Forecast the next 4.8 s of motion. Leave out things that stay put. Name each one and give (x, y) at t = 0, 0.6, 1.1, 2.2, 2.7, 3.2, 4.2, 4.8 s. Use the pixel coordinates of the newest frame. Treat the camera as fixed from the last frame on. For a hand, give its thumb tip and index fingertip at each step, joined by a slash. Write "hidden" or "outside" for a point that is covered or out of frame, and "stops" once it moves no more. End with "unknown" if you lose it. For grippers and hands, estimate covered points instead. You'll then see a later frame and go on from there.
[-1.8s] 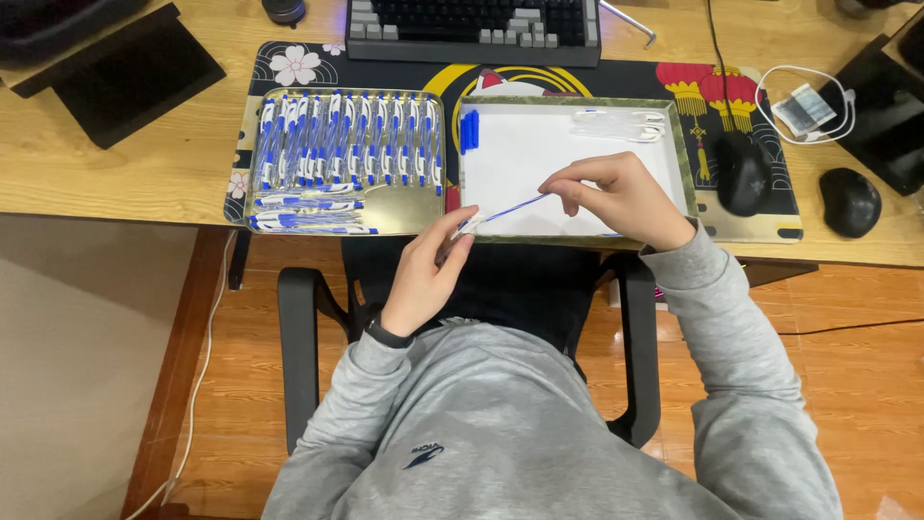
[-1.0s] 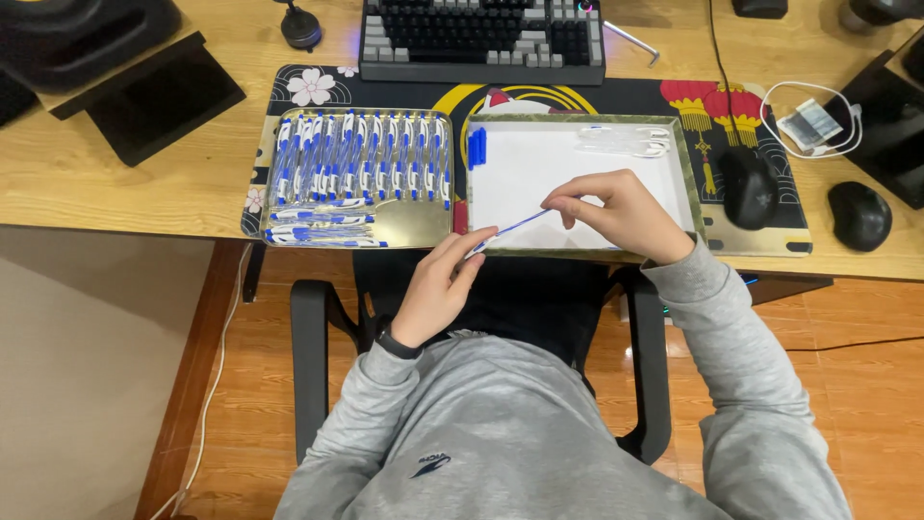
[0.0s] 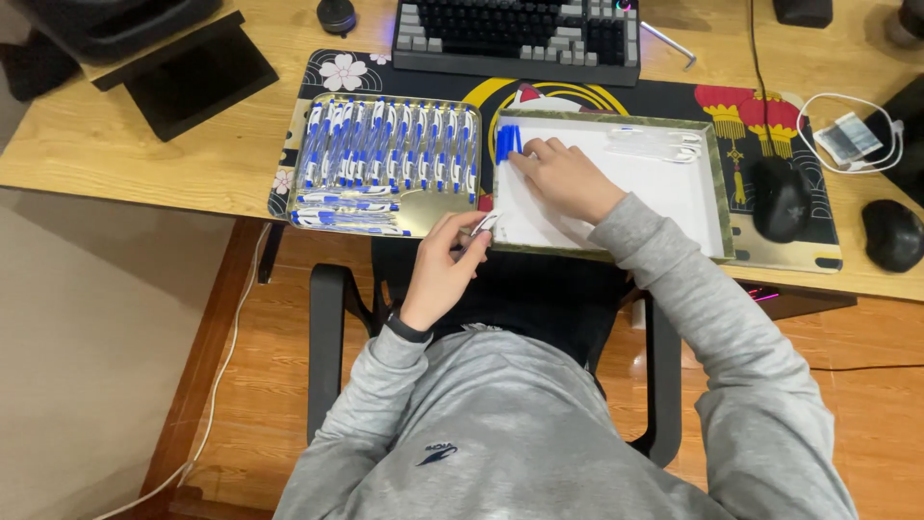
clear pen barrel with white clip: (475, 231) (476, 232) (484, 233) (519, 266) (515, 270) (508, 261) stops
blue pen plunger: (517, 140) (533, 139) hidden (686, 212) (558, 257) (562, 253) (559, 244) (542, 242)
left hand: (486, 237)/(488, 216) (486, 236)/(487, 217) (492, 241)/(496, 219) (539, 268)/(545, 248) (537, 274)/(535, 264) (528, 257)/(540, 245) (532, 254)/(538, 242) (530, 252)/(532, 237)
right hand: (530, 176)/(512, 156) (550, 168)/(540, 162) (551, 154)/(552, 144) (675, 226)/(690, 216) (563, 268)/(560, 251) (566, 263)/(567, 252) (556, 250)/(556, 238) (556, 243)/(555, 234)

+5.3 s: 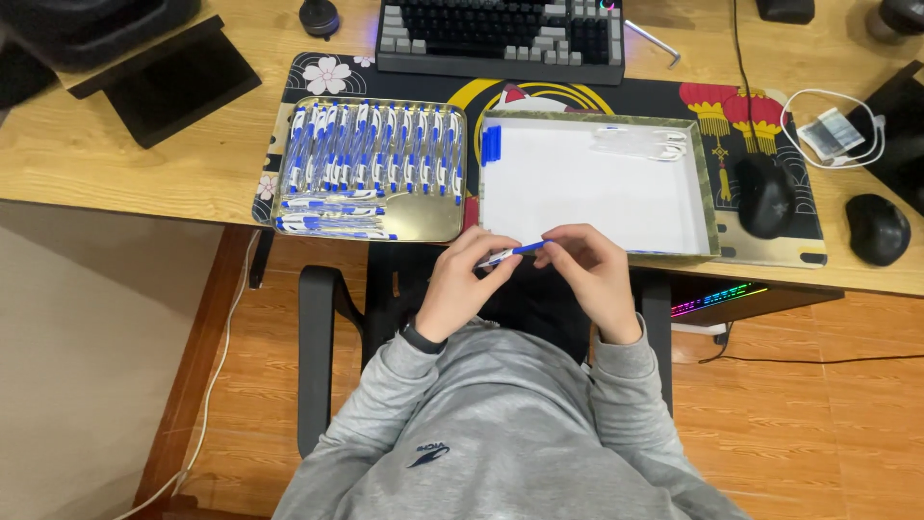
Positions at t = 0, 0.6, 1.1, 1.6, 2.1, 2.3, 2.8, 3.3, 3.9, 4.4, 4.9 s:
blue pen plunger: (528, 248) (526, 252) (528, 254) (528, 252) (525, 253) (524, 253) (524, 250) (520, 259) (516, 263) (536, 265) (538, 261)
right hand: (543, 246)/(542, 235) (544, 248)/(538, 238) (544, 249)/(535, 240) (542, 247)/(530, 238) (539, 246)/(530, 240) (542, 249)/(540, 235) (537, 248)/(537, 238) (526, 261)/(527, 251) (520, 266)/(519, 259) (542, 260)/(521, 258) (538, 259)/(524, 256)

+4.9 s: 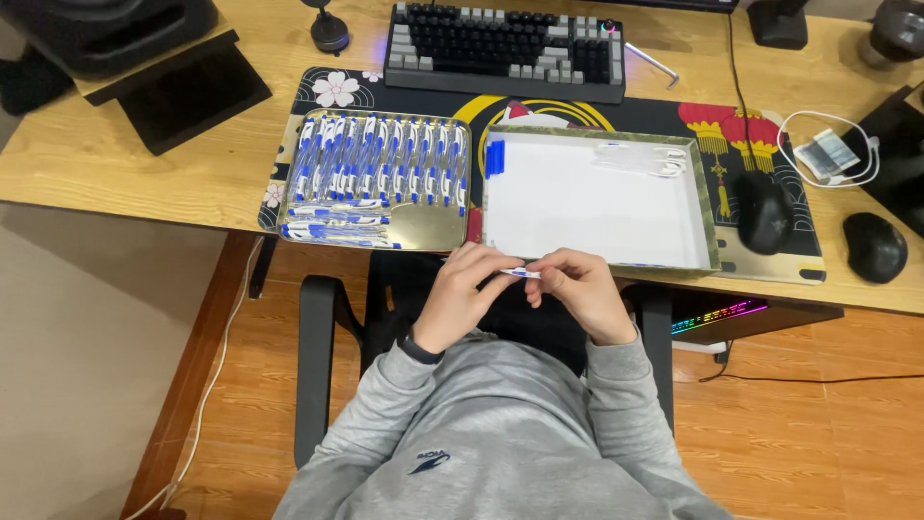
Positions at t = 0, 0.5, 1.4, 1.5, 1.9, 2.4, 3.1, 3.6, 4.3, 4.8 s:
clear pen barrel with white clip: (513, 272) (518, 270) (517, 271) (518, 276) (521, 265) (519, 272) (442, 231) (354, 202) hidden hidden
blue pen plunger: (543, 270) (544, 266) (542, 264) (541, 264) (540, 263) (548, 272) (468, 208) hidden hidden hidden
left hand: (514, 276)/(521, 264) (521, 277)/(531, 258) (516, 276)/(523, 266) (521, 278)/(528, 268) (518, 272)/(529, 258) (522, 279)/(524, 249) (454, 233)/(447, 219) (376, 190)/(369, 184) (380, 174)/(376, 162) (534, 304)/(545, 308)
right hand: (543, 269)/(529, 266) (573, 243)/(544, 246) (549, 262)/(520, 261) (544, 273)/(524, 268) (576, 261)/(525, 252) (559, 260)/(523, 259) (603, 253)/(566, 249) (594, 251)/(563, 254) (591, 251)/(564, 252) (547, 261)/(533, 249)

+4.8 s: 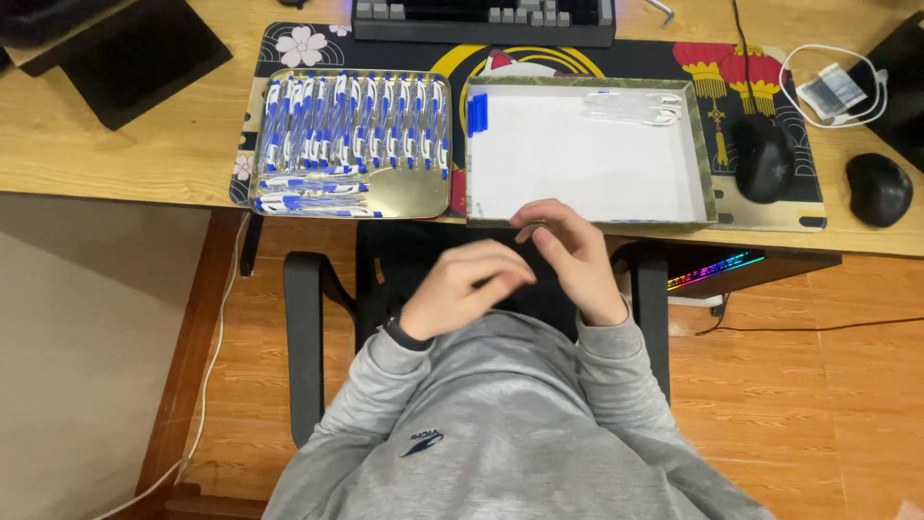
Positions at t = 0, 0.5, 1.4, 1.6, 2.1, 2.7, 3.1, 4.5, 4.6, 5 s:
clear pen barrel with white clip: hidden hidden hidden hidden hidden hidden hidden (498, 172) (479, 183) (430, 221)
left hand: (523, 275)/(534, 279) (534, 310)/(544, 302) (539, 278)/(561, 249) (550, 294)/(575, 283) (511, 255)/(531, 238) (495, 239)/(510, 220) (498, 241)/(513, 218) (465, 214)/(462, 196) (442, 208)/(440, 195) (394, 200)/(405, 194)
right hand: (535, 228)/(520, 216) (503, 278)/(468, 268) (505, 363)/(478, 336) (495, 353)/(485, 325) (552, 260)/(533, 250) (620, 212)/(617, 214) (621, 207)/(618, 211) (493, 189)/(485, 164) (497, 180)/(483, 161) (477, 187)/(473, 156)

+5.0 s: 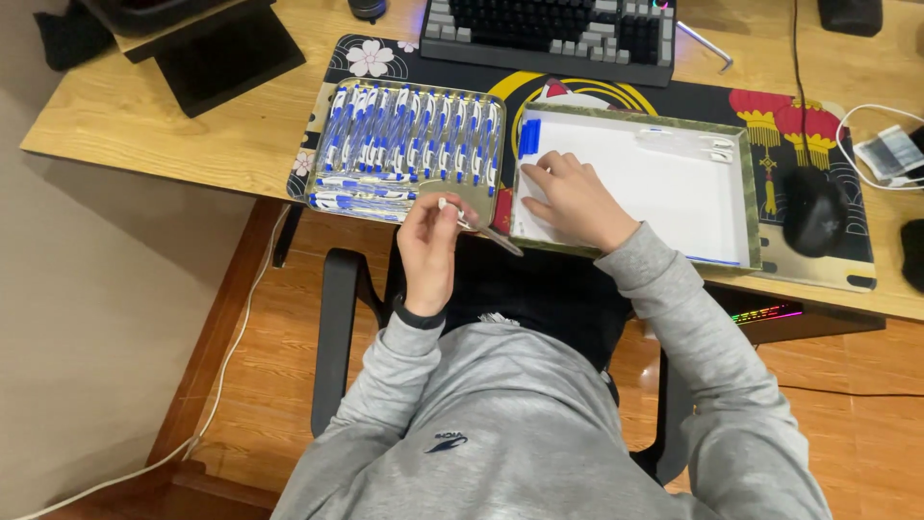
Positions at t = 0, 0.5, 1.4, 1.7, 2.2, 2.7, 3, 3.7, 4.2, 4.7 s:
clear pen barrel with white clip: (481, 228) (465, 247) (481, 240) (505, 252) (510, 257) (520, 256) (526, 263) (539, 267) (536, 248) (534, 257)
small metal spring: hidden hidden (567, 197) (539, 236) (552, 250) (566, 264) (605, 251) (579, 253) stops
left hand: (451, 204)/(460, 200) (465, 205)/(477, 204) (504, 224)/(514, 223) (538, 244)/(542, 249) (543, 253)/(545, 258) (544, 258)/(551, 243) (550, 262)/(558, 249) (546, 271)/(564, 253) (541, 257)/(554, 236) (540, 263)/(554, 244)
right hand: (525, 202)/(524, 173) (521, 200)/(521, 180) (569, 209)/(567, 186) (542, 250)/(540, 224) (551, 259)/(541, 240) (573, 264)/(570, 256) (616, 248)/(614, 241) (595, 246)/(591, 237) (584, 241)/(581, 235) (586, 241)/(585, 233)

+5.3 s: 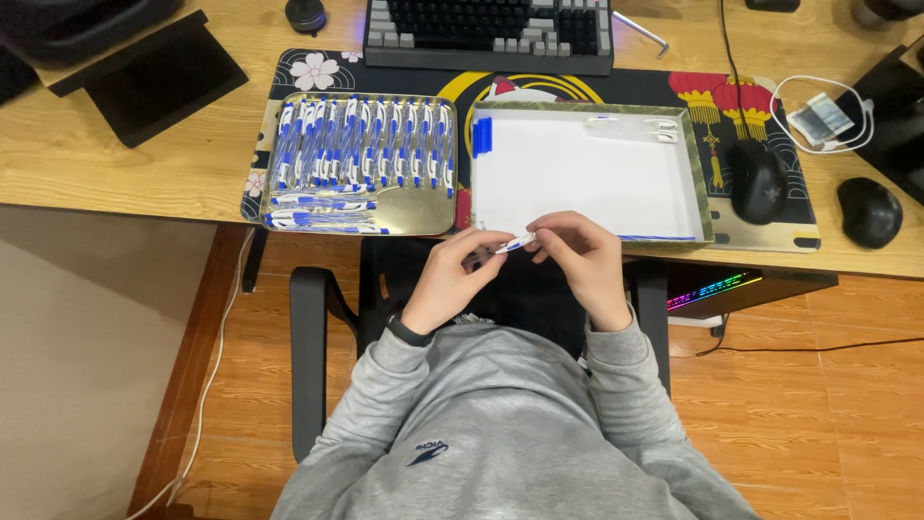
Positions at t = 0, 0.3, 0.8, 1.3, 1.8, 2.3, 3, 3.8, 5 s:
thin blue ink refill: hidden hidden hidden hidden hidden hidden (653, 238) (644, 197) (652, 204)
right hand: (538, 231)/(535, 225) (544, 228)/(543, 220) (548, 223)/(546, 216) (545, 217)/(539, 208) (544, 228)/(540, 218) (535, 235)/(530, 220) (652, 235)/(659, 239) (649, 206)/(638, 205) (652, 195)/(704, 161)

